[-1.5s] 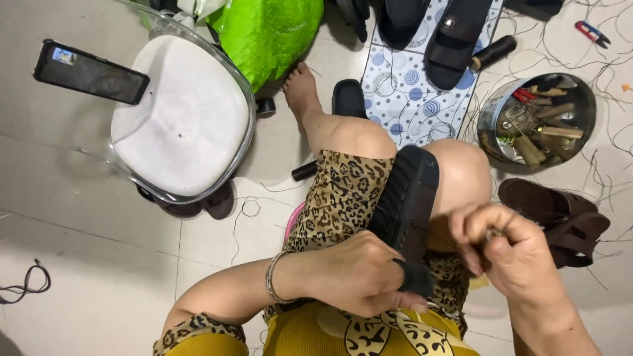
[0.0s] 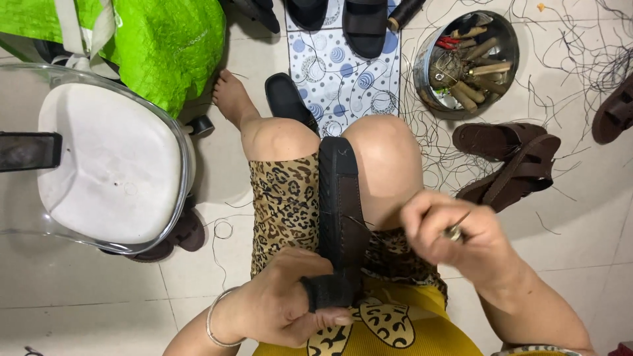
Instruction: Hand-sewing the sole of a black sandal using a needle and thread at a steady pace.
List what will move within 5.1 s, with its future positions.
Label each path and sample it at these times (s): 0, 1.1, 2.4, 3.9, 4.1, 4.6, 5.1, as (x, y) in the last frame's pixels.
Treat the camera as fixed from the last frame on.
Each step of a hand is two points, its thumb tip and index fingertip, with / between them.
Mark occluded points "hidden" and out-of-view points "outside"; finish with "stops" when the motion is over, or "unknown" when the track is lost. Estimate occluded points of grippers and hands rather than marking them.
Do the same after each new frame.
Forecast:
black sandal with ridged sole: (342, 216) (340, 223) (340, 227) (336, 230) (341, 230) stops
wooden-handled sewing awl: (452, 233) (608, 152) (391, 223) (378, 219) (478, 228) (425, 205) hidden
black stitching thread: (381, 227) (385, 214) (398, 198) (395, 198) (391, 204) (377, 208) (364, 232)
left hand: (350, 319)/(331, 314) (303, 272)/(311, 280) (330, 254)/(326, 163) (331, 238)/(327, 246) (291, 203)/(285, 194) (375, 247)/(363, 252) (297, 228)/(311, 196)
right hand: (421, 251)/(432, 254) (581, 125)/(604, 101) (389, 237)/(362, 219) (373, 222)/(362, 193) (467, 248)/(439, 204) (392, 225)/(392, 183) (379, 200)/(369, 193)

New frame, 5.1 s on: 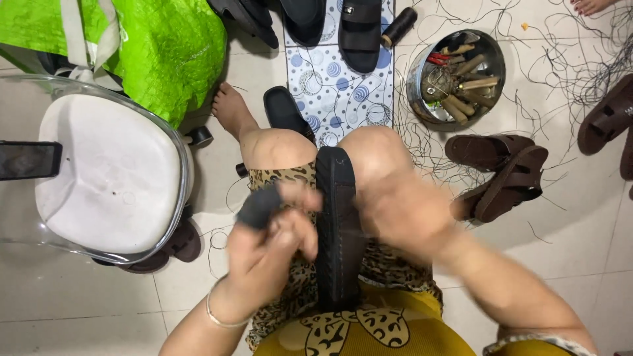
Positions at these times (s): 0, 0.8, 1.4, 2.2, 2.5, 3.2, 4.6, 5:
black sandal with ridged sole: (338, 227) (338, 227) (333, 237) (319, 235) (323, 233) (326, 235) (326, 235) (320, 244)
wooden-handled sewing awl: hidden hidden (389, 225) (362, 214) (363, 215) (409, 233) (452, 154) (384, 220)
black stitching thread: (356, 232) (290, 170) (393, 202) (384, 195) (383, 194) (370, 231) (381, 215) (364, 212)
left hand: (292, 226)/(305, 196) (240, 70)/(270, 81) (327, 255)/(323, 171) (303, 239)/(308, 222) (323, 234)/(316, 245) (364, 270)/(354, 275) (203, 124)/(206, 141) (327, 245)/(320, 169)
right hand: (371, 204)/(361, 197) (412, 221)/(406, 262) (389, 243)/(358, 221) (358, 219)/(349, 192) (365, 215)/(356, 191) (382, 241)/(364, 237) (443, 168)/(448, 135) (385, 238)/(353, 218)

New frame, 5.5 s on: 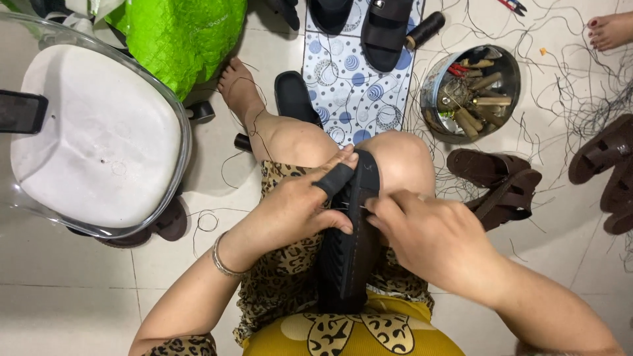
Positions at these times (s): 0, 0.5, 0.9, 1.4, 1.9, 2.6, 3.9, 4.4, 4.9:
black sandal with ridged sole: (349, 231) (344, 230) (355, 223) (355, 223) (355, 223) (355, 223) (355, 223) (342, 192) (340, 207)
wooden-handled sewing awl: (381, 210) (379, 208) (445, 204) (430, 221) (496, 162) outside hidden (367, 214) hidden
black stitching thread: (387, 199) (394, 194) (392, 195) (394, 222) (384, 206) (395, 192) (397, 184) stops
left hand: (348, 234)/(354, 156) (326, 206)/(333, 191) (356, 260)/(358, 258) (375, 292)/(355, 290) (304, 243)/(307, 255) (324, 211)/(308, 233) (238, 197)/(261, 185) (344, 252)/(318, 203) (312, 220)/(307, 200)
right hand: (381, 215)/(386, 204) (376, 210)/(374, 184) (421, 215)/(407, 193) (405, 235)/(398, 242) (460, 157)/(464, 146) (617, 106)/(623, 117) (408, 219)/(401, 195) (353, 214)/(352, 201) (430, 204)/(428, 174)

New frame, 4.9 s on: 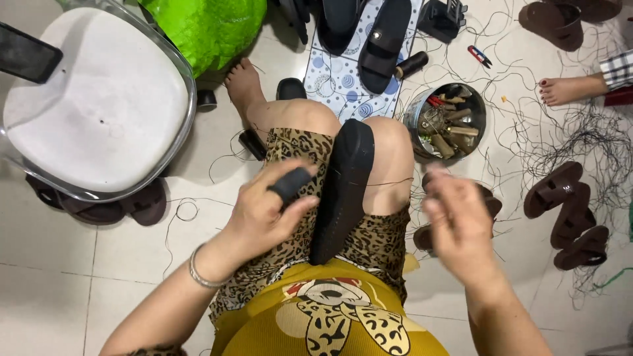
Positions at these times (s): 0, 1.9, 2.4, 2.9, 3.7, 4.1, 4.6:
black sandal with ridged sole: (342, 192) (342, 192) (342, 192) (342, 192) (316, 196) (314, 199) (295, 220)
wooden-handled sewing awl: hidden (423, 213) (393, 218) (405, 197) (353, 205) (356, 219) (359, 237)
black stitching thread: (388, 183) (406, 191) (373, 183) (372, 181) (377, 185) (344, 186) (337, 219)
left hand: (316, 200)/(314, 180) (391, 321)/(413, 317) unknown
right hand: (426, 199)/(426, 171) (413, 223)/(399, 203) (381, 220)/(370, 205) (389, 196)/(384, 199) (360, 197)/(361, 186) (493, 160)/(489, 156) (342, 235)/(341, 205)

